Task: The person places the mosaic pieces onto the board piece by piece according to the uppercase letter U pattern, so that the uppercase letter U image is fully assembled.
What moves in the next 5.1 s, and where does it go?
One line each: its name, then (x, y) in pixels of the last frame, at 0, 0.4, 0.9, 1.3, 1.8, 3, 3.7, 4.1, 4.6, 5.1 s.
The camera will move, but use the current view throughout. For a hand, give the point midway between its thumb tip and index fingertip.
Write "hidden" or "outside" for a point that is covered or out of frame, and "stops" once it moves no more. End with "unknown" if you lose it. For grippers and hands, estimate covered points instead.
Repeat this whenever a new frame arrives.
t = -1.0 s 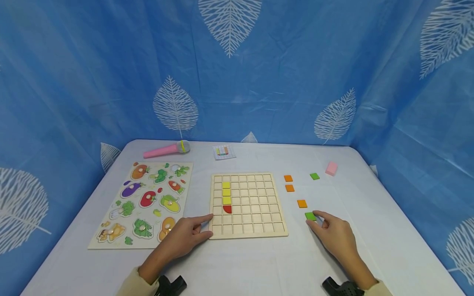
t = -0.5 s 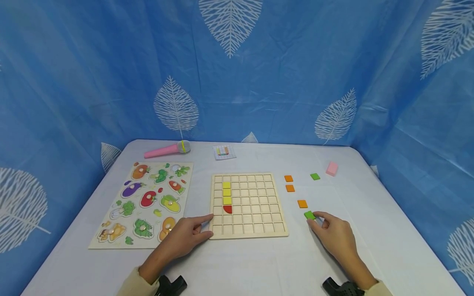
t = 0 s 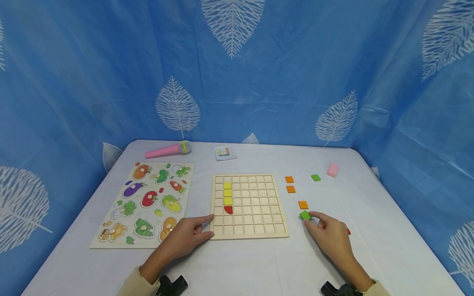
green square tile: (305, 215) (292, 214) (274, 209) (253, 210) (239, 210) stops
right hand: (308, 219) (295, 218) (276, 212) (256, 211) (242, 211) (240, 212) (274, 178) (309, 168) (319, 178) (319, 180)

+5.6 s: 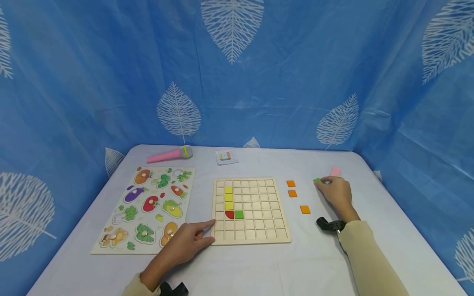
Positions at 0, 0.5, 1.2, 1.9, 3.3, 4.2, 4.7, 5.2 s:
green square tile: (317, 181) (311, 179) (277, 193) (249, 214) stops
right hand: (322, 183) (315, 180) (278, 194) (250, 216) (261, 219) (341, 232) (345, 235) (348, 235)

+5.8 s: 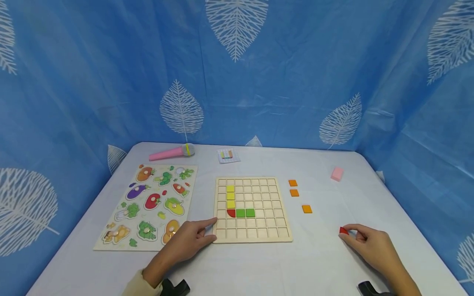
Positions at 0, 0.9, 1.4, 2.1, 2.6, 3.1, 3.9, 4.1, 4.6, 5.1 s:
red quarter-circle tile: (344, 231) (306, 222) (275, 213) (261, 210) stops
right hand: (344, 234) (305, 226) (275, 218) (261, 213) (259, 212) (261, 214) (261, 215) (261, 215) (267, 211) (295, 211)

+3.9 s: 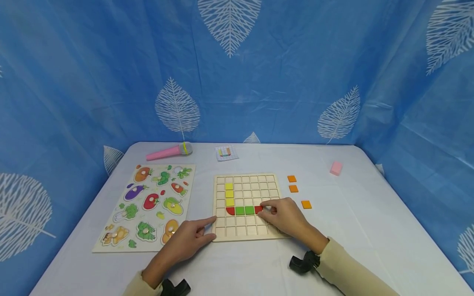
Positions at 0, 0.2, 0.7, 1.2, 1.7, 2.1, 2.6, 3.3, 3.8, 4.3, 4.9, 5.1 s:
orange square tile: (307, 205) (307, 205) (307, 205) (307, 205) (307, 205) (307, 205) (306, 206) (305, 206) (302, 204) (290, 202) (265, 202) (258, 201)
right hand: (260, 212) (260, 212) (266, 208) (294, 207) (311, 207) (314, 206) (313, 207) (312, 208) (308, 206) (295, 205) (269, 203) (262, 203)

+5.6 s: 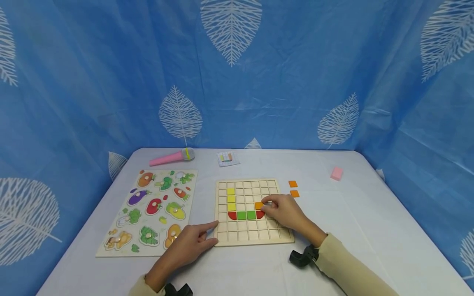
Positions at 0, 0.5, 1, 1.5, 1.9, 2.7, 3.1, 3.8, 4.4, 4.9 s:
orange square tile: (295, 193) (295, 193) (295, 193) (295, 193) (295, 194) (294, 193) (292, 192) (269, 195) (258, 197) (258, 198)
right hand: (262, 207) (267, 204) (284, 198) (298, 193) (299, 194) (299, 194) (296, 193) (273, 196) (260, 197) (260, 198)

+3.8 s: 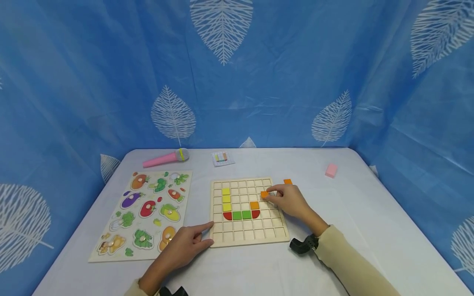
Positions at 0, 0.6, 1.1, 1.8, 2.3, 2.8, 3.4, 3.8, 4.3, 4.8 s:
orange square tile: (264, 194) (253, 196) stops
right hand: (268, 195) (255, 196) (255, 197) (256, 196) (270, 186) (288, 179) (292, 181) stops

